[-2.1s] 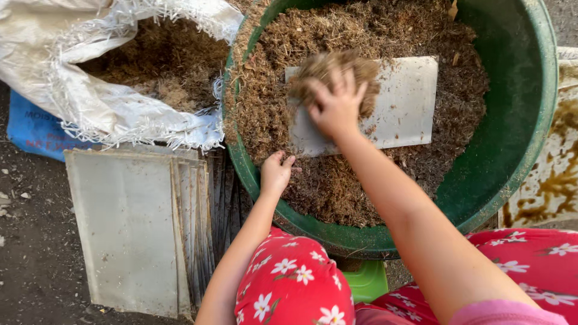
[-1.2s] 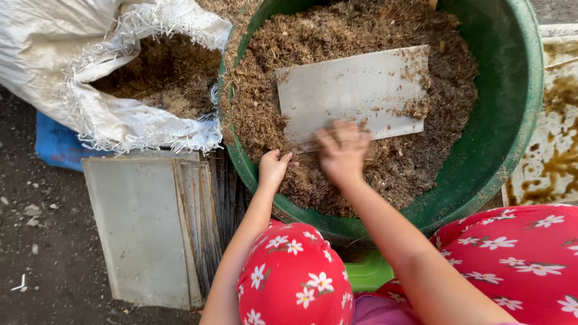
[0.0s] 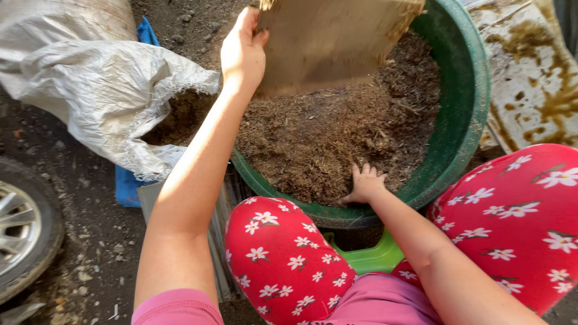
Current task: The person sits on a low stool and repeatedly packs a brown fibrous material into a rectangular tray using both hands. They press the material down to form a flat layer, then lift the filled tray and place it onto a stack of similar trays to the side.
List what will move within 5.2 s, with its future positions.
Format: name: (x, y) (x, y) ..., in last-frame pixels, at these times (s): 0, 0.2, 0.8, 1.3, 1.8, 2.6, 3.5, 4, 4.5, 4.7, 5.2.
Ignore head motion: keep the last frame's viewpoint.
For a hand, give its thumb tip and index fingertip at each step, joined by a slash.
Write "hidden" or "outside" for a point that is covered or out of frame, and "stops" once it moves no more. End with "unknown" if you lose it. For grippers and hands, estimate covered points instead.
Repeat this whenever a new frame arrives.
grey rectangular metal tray: (332, 41) (337, 34) (317, 97) (328, 111) (330, 124) (335, 123) (328, 124) (334, 115) (331, 117) (335, 114) (337, 103)
handful of brown fibre: hidden hidden (371, 170) (308, 139) (369, 97) (327, 75) (373, 53) (368, 108) (369, 81) (380, 106) (403, 159)
left hand: (262, 36)/(260, 21) (254, 69)/(268, 57) (278, 150)/(279, 149) (297, 165)/(294, 157) (299, 175)/(294, 176) (300, 175)/(292, 173) (296, 175)/(285, 174) (301, 169)/(294, 174) (299, 169)/(294, 171) (297, 168)/(291, 172) (299, 161)/(299, 155)
right hand: (340, 205)/(357, 163) (342, 207)/(356, 162) (361, 192)/(364, 163) (304, 162)/(306, 126) (348, 114)/(346, 97) (319, 87)/(308, 66) (356, 56)/(359, 34) (357, 121)/(362, 95) (354, 87)/(355, 70) (404, 101)/(405, 78) (396, 167)/(400, 145)

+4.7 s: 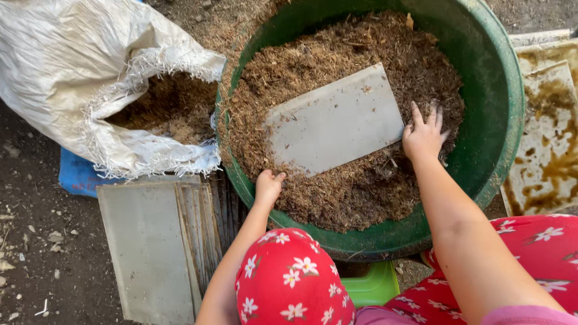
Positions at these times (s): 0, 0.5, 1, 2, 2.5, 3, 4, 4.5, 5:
grey rectangular metal tray: (334, 122) (341, 113) (347, 113) (354, 119) (340, 119) (337, 115) (348, 117) (344, 124) (341, 120)
handful of brown fibre: (386, 126) (393, 180) (325, 142) (352, 86) (373, 125) (322, 172) (284, 130) (409, 97) (352, 145)
left hand: (285, 172)/(277, 174) (290, 167)/(290, 159) (298, 165)/(302, 159) (301, 172)/(298, 163) (289, 173)/(290, 172) (284, 170)/(280, 163) (289, 172)/(291, 171) (290, 174)/(290, 173) (281, 175)/(282, 173)
right hand: (409, 125)/(414, 101) (386, 186)/(392, 165) (311, 168)/(309, 138) (342, 88)/(346, 67) (355, 138)/(355, 113) (295, 180)/(304, 154) (276, 154)/(271, 136) (403, 92)/(408, 83) (340, 152)/(344, 144)

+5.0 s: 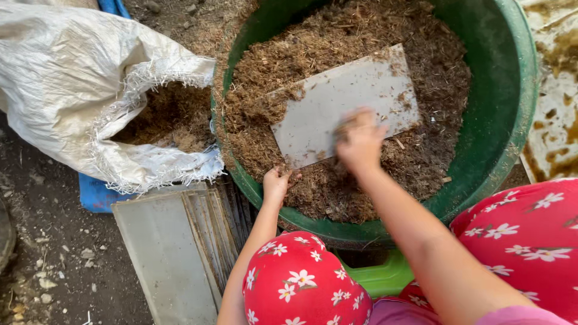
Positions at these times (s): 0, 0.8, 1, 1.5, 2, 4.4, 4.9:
grey rectangular metal tray: (343, 107) (339, 114) (345, 113) (345, 104) (342, 100) (143, 267) (176, 248)
handful of brown fibre: (358, 131) (407, 67) (380, 74) (392, 121) hidden hidden hidden
left hand: (290, 170)/(290, 168) (291, 177)/(291, 169) (291, 176)/(293, 169) (280, 147)/(276, 138) (285, 105)/(269, 91) (138, 311)/(150, 294) (152, 274)/(154, 270)
right hand: (346, 140)/(349, 131) (394, 58)/(406, 41) (362, 70)/(380, 48) (371, 129)/(374, 103) (431, 39)/(438, 6) unknown

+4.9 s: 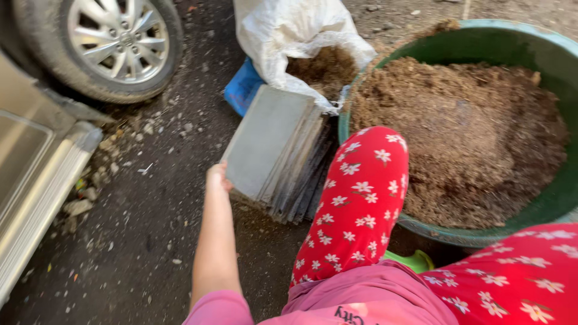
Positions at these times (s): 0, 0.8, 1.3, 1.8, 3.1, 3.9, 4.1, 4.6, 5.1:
brown-stained rectangular metal tray: hidden outside outside outside (424, 132) (430, 132) (430, 132) (427, 142) (423, 139)
handful of brown fibre: hidden hidden hidden hidden (445, 226) (393, 156) (398, 137) (449, 158) (398, 136)
left hand: (226, 157)/(225, 159) (336, 32)/(328, 15) (360, 62)/(352, 48) (384, 71)/(374, 58) (357, 144)/(353, 140) (366, 152)/(362, 145) (362, 154)/(361, 147) (359, 164)/(350, 156) (356, 164)/(351, 150)

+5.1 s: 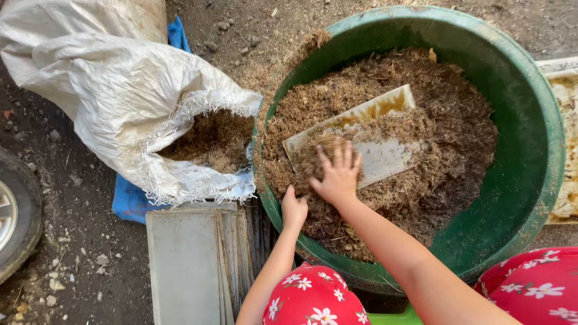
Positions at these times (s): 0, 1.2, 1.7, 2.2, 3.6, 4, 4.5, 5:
brown-stained rectangular metal tray: (354, 143) (354, 144) (348, 150) (359, 137) (369, 134) (375, 138) (373, 138) (376, 135)
handful of brown fibre: (330, 158) (309, 144) (376, 101) (442, 178) (336, 171) (319, 155) (370, 124) (346, 158)
left hand: (305, 196)/(292, 183) (301, 197)/(290, 184) (300, 201)/(286, 188) (304, 191)/(293, 179) (316, 195)/(315, 192) (319, 202)/(314, 194) (321, 198)/(318, 198) (323, 196)/(319, 197)
right hand: (314, 178)/(322, 146) (300, 158)/(300, 134) (360, 118)/(367, 97) (424, 171)/(444, 150) (319, 198)/(309, 178) (309, 178)/(299, 160) (352, 136)/(351, 118) (341, 169)/(328, 151)

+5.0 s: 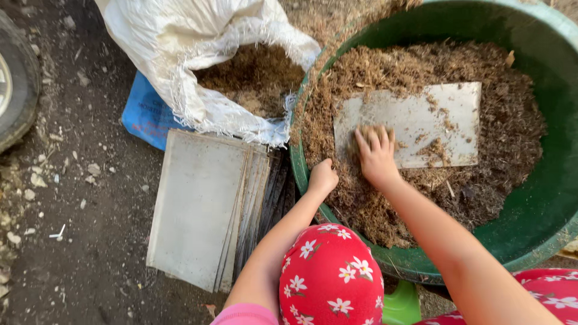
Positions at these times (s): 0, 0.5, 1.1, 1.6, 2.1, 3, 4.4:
brown-stained rectangular metal tray: (408, 126) (408, 129) (411, 127) (413, 128) (415, 128) (405, 131) (400, 117)
handful of brown fibre: (373, 140) (371, 145) (362, 116) (359, 143) (349, 113) (467, 101) (343, 152)
left hand: (334, 171)/(330, 171) (334, 173)/(329, 172) (335, 174)/(333, 166) (335, 173)/(335, 165) (336, 174)/(336, 165) (334, 175)/(333, 168) (316, 150)/(316, 152)
right hand: (364, 150)/(358, 128) (366, 152)/(355, 142) (363, 133)/(350, 126) (357, 157)/(344, 150) (350, 130)/(341, 124) (447, 95)/(458, 88) (337, 157)/(333, 138)

